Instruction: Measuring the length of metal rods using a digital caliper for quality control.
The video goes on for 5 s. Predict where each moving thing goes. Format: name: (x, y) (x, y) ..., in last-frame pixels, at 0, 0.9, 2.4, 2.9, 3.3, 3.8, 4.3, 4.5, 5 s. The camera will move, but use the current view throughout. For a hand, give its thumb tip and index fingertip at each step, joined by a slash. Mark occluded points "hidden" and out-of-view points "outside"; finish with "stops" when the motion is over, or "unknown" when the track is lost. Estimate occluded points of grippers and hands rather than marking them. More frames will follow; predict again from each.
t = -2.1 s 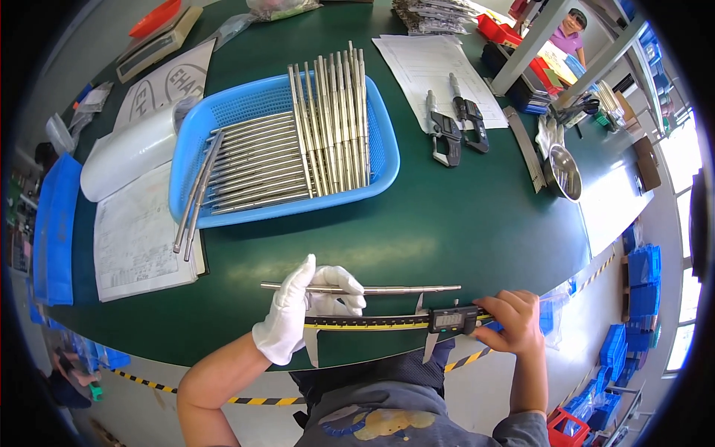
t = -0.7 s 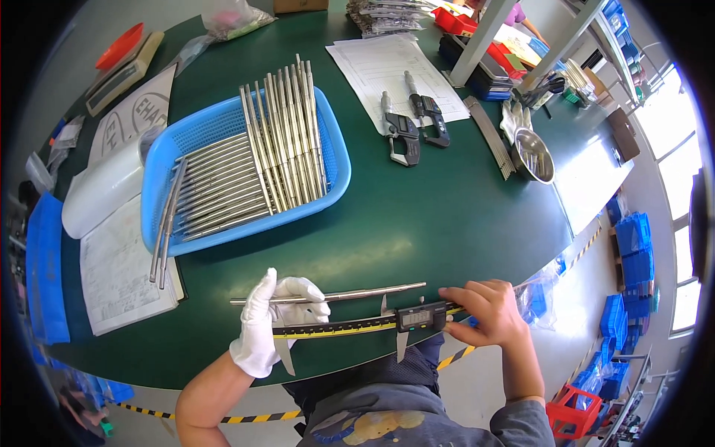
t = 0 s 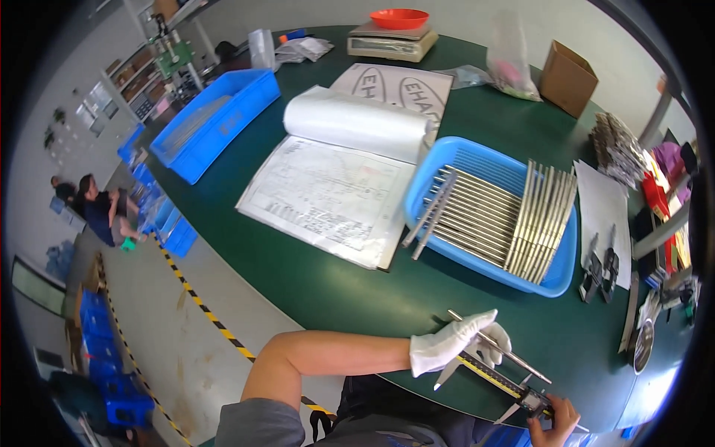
digital caliper: (503, 383) (509, 376) (524, 384) (593, 364) (585, 356) (574, 347) (571, 343) (572, 344) (584, 355)
steel rod: (500, 349) (506, 347) (504, 341) (402, 220) (414, 199) (436, 220) stops
steel rod: (518, 215) (518, 215) (518, 215) (518, 215) (518, 215) (518, 215) (494, 197) (510, 202) (520, 250)
left hand: (495, 306)/(504, 349) (500, 306)/(507, 348) (495, 302)/(504, 341) (373, 225)/(396, 230) (411, 198)/(412, 200) (510, 173)/(493, 176) (509, 161)/(498, 172) (521, 150)/(504, 184) (466, 153)/(504, 235)
right hand: (532, 415)/(548, 398) (538, 409)/(550, 391) (544, 410)/(559, 406) (569, 408)/(575, 410) (565, 401)/(569, 405) (557, 400)/(567, 408) (552, 395)/(562, 405) (553, 396)/(565, 405) (559, 404)/(567, 410)

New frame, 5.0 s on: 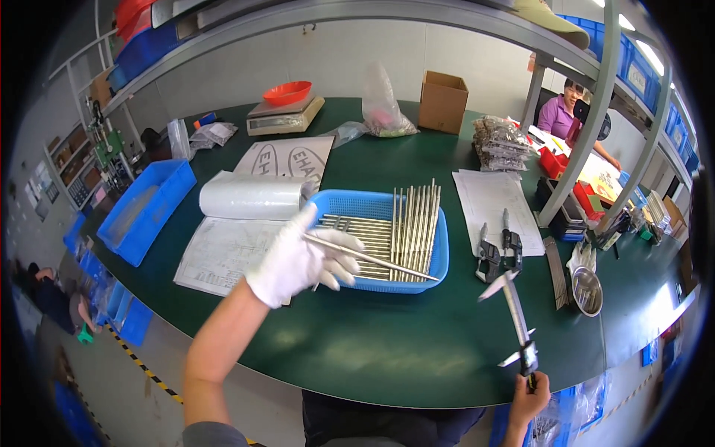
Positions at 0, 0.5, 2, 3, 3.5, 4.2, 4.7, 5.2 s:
digital caliper: (521, 326) (432, 397) (420, 390) (425, 394) (421, 394) stops
steel rod: (370, 258) (409, 348) hidden (407, 355) stops
left hand: (308, 202)/(360, 252) (374, 305)/(404, 343) unknown
right hand: (517, 376)/(531, 378) (476, 420)/(500, 404) (472, 411)/(490, 393) (475, 413)/(490, 395) (476, 412)/(489, 394) stops

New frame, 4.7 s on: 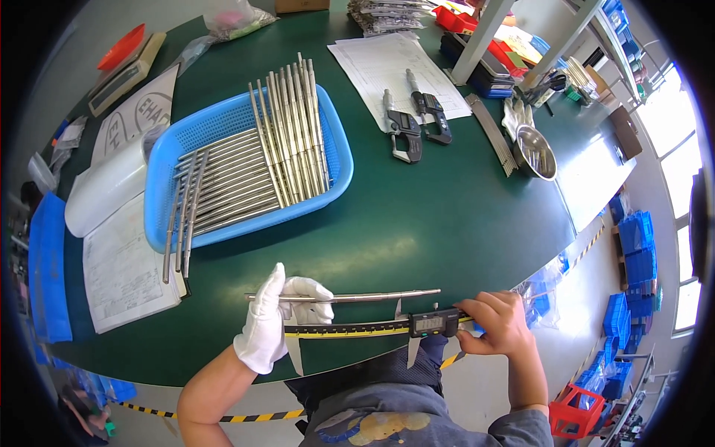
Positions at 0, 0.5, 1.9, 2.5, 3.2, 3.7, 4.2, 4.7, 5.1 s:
digital caliper: (380, 327) (380, 327) (447, 222) (447, 221) (448, 216) (457, 206) (500, 219) (389, 330) (394, 329)
steel rod: (343, 298) (342, 296) (152, 209) (167, 218) stops
steel rod: (266, 145) (266, 145) (266, 145) (266, 145) (251, 138) (202, 198) (333, 295) (344, 293) (348, 294)
left hand: (270, 262)/(323, 295) (271, 260)/(323, 293) (129, 231)/(150, 232) (158, 250)/(163, 223) (246, 89)/(254, 120) (163, 152)/(220, 192) (245, 244)/(330, 283) (290, 266)/(346, 287) (297, 267)/(350, 286)
right hand: (461, 328)/(462, 305) (455, 330)/(461, 303) (473, 267)/(491, 264) (475, 271)/(495, 268) (476, 265)/(494, 265) (483, 258)/(501, 260) (517, 278)/(527, 276) (450, 344)/(479, 320) (448, 342)/(476, 317)

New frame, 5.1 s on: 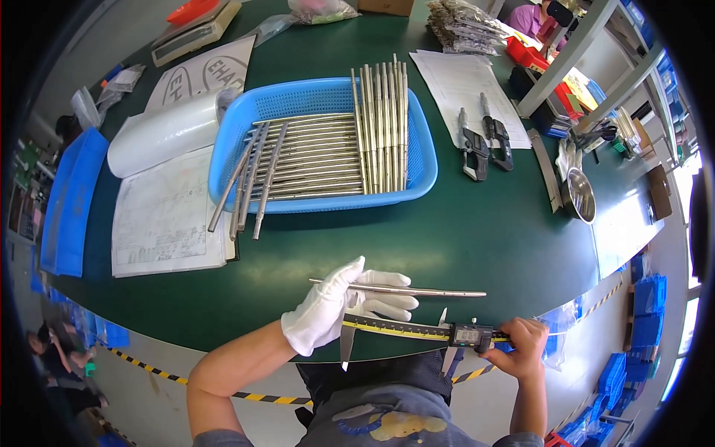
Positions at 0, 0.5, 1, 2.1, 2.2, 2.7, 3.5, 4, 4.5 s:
digital caliper: (427, 333) (424, 333) (414, 333) (413, 333) (413, 332) (418, 332) (414, 333) stops
left hand: (360, 254)/(403, 283) (363, 257)/(405, 288) (353, 254)/(396, 289) (347, 252)/(390, 290) (348, 251)/(391, 290) (354, 254)/(397, 289) (348, 254)/(392, 292) (348, 251)/(389, 292) (341, 249)/(388, 290)
right hand: (475, 354)/(503, 336) (473, 352)/(501, 334) (480, 347)/(496, 330) (486, 347)/(494, 327) (486, 347)/(494, 327) (478, 349)/(496, 327) (478, 349)/(496, 330) (480, 347)/(491, 329) (478, 348)/(489, 326)

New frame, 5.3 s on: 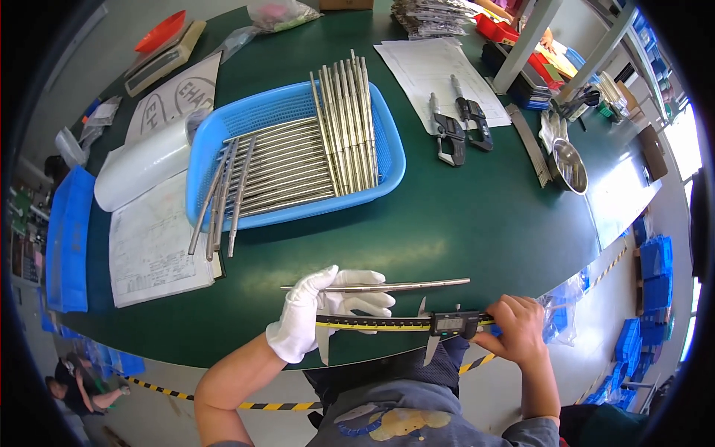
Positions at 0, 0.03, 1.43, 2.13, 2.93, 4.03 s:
digital caliper: (404, 324) (403, 324) (424, 346) (415, 327) (409, 326) (413, 338)
left hand: (330, 262)/(379, 282) (329, 262)/(378, 281) (331, 269)/(387, 279) (312, 250)/(390, 282) stops
right hand: (468, 336)/(491, 314) (468, 335)/(490, 313) (477, 346)/(511, 321) (464, 338)/(495, 316) (460, 337)/(491, 312) (457, 341)/(496, 317)

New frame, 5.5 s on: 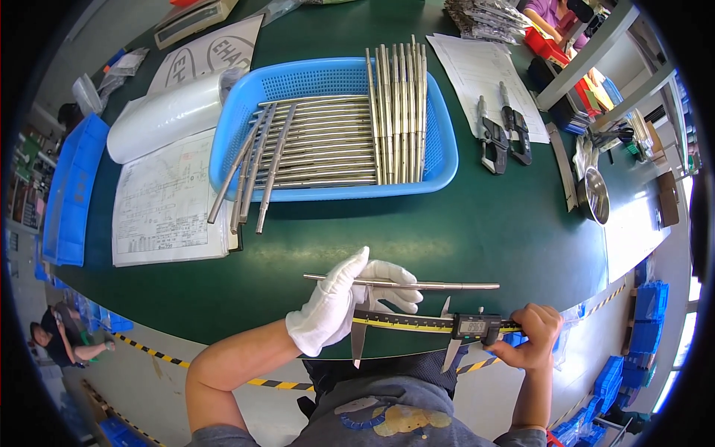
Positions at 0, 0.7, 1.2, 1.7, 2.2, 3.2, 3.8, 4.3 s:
digital caliper: hidden (422, 327) (417, 327) (416, 324) (426, 332) (495, 234) (495, 232) (500, 231)
steel rod: (402, 285) (398, 289) (398, 291) (398, 290) (398, 283) (252, 161) hidden hidden
steel rod: (373, 116) (373, 116) (373, 116) (373, 116) (373, 116) (373, 116) (341, 106) (309, 140)
left hand: (361, 244)/(408, 282) (354, 248)/(400, 287) (350, 248)/(394, 288) (346, 242)/(383, 285) (350, 245)/(393, 282) (281, 115)/(292, 113) (330, 49)/(333, 85) (244, 52)/(294, 130)

